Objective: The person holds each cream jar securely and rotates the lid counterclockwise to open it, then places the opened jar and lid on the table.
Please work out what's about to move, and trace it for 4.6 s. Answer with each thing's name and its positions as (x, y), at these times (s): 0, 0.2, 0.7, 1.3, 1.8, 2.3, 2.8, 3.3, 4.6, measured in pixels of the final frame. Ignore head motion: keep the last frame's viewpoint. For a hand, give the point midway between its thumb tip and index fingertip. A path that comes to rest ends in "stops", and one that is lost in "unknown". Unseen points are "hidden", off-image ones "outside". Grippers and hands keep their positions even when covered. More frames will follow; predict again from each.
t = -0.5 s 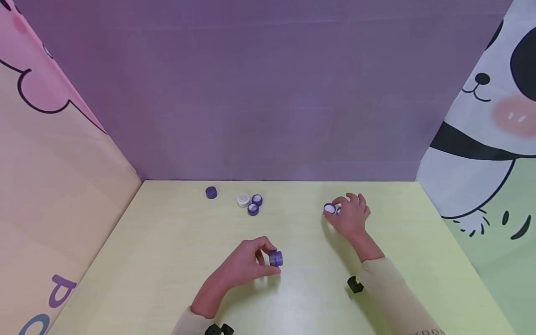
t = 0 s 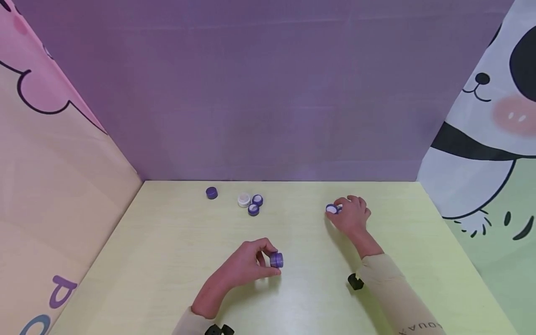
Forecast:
small purple cream jar: (276, 261) (277, 261) (277, 262) (276, 262) (276, 262) (275, 262) (275, 262) (270, 263) (241, 222)
right hand: (323, 207) (324, 206) (324, 206) (324, 207) (325, 208) (325, 206) (318, 204) (310, 217) (312, 241)

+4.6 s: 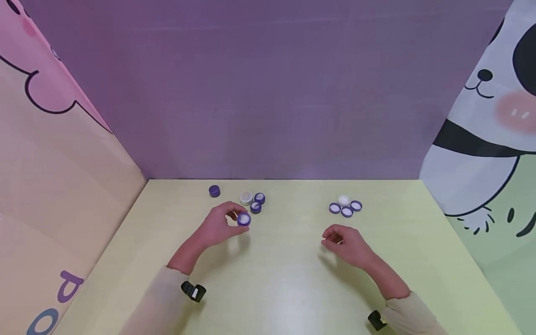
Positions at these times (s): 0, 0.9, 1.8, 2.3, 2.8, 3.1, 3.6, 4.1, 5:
small purple cream jar: (244, 220) (239, 206) (244, 207) stops
left hand: (241, 220) (237, 207) (241, 207) (240, 207) (240, 206) (239, 207) (237, 206) (233, 207) (207, 204)
right hand: (314, 239) (327, 237) (337, 239) (337, 239) (336, 240) (336, 241) (333, 241) (329, 241) (322, 251)

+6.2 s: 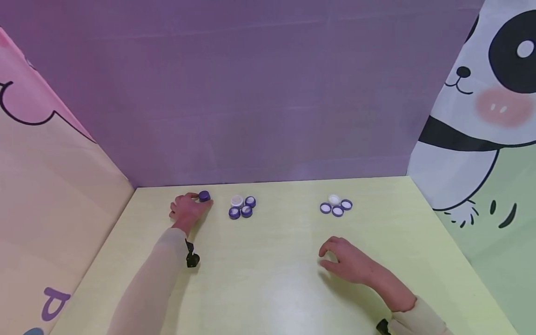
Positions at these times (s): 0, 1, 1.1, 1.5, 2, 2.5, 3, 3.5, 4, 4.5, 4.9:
small purple cream jar: (204, 197) (201, 197) (201, 196) (204, 201) (213, 214) (238, 229) (259, 249) (270, 250) (270, 254) stops
purple lid with white liner: (204, 195) (200, 193) (201, 193) (204, 197) (213, 210) (241, 227) (265, 247) (276, 250) (276, 253) stops
left hand: (199, 198) (196, 196) (197, 195) (201, 199) (210, 211) (234, 226) (255, 246) (266, 248) (268, 251) stops
right hand: (312, 258) (308, 252) (305, 249) (298, 244) (297, 244) (289, 244) (277, 245) (273, 243) (270, 251) stops

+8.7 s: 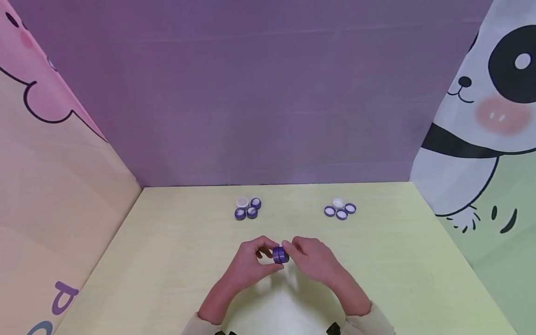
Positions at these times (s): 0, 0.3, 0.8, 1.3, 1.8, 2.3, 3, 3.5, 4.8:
right hand: (280, 248) (277, 254) (274, 256) (280, 253) (276, 256) (273, 249) (278, 255) (275, 258) (283, 250)

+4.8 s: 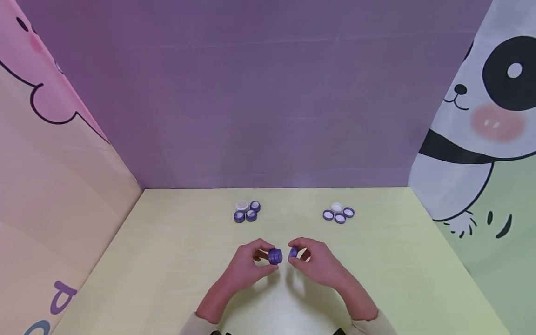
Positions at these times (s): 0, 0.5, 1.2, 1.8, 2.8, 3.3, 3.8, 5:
small purple cream jar: (275, 256) (274, 255) (274, 263) (271, 267) (265, 273) (268, 277) (270, 279) (271, 282)
purple lid with white liner: (293, 253) (294, 259) (308, 251) (324, 232) (339, 212) (342, 202) stops
left hand: (270, 256) (269, 256) (268, 263) (264, 268) (262, 273) (266, 277) (268, 281) (268, 283)
right hand: (281, 252) (285, 258) (298, 251) (315, 232) (329, 213) (333, 203) stops

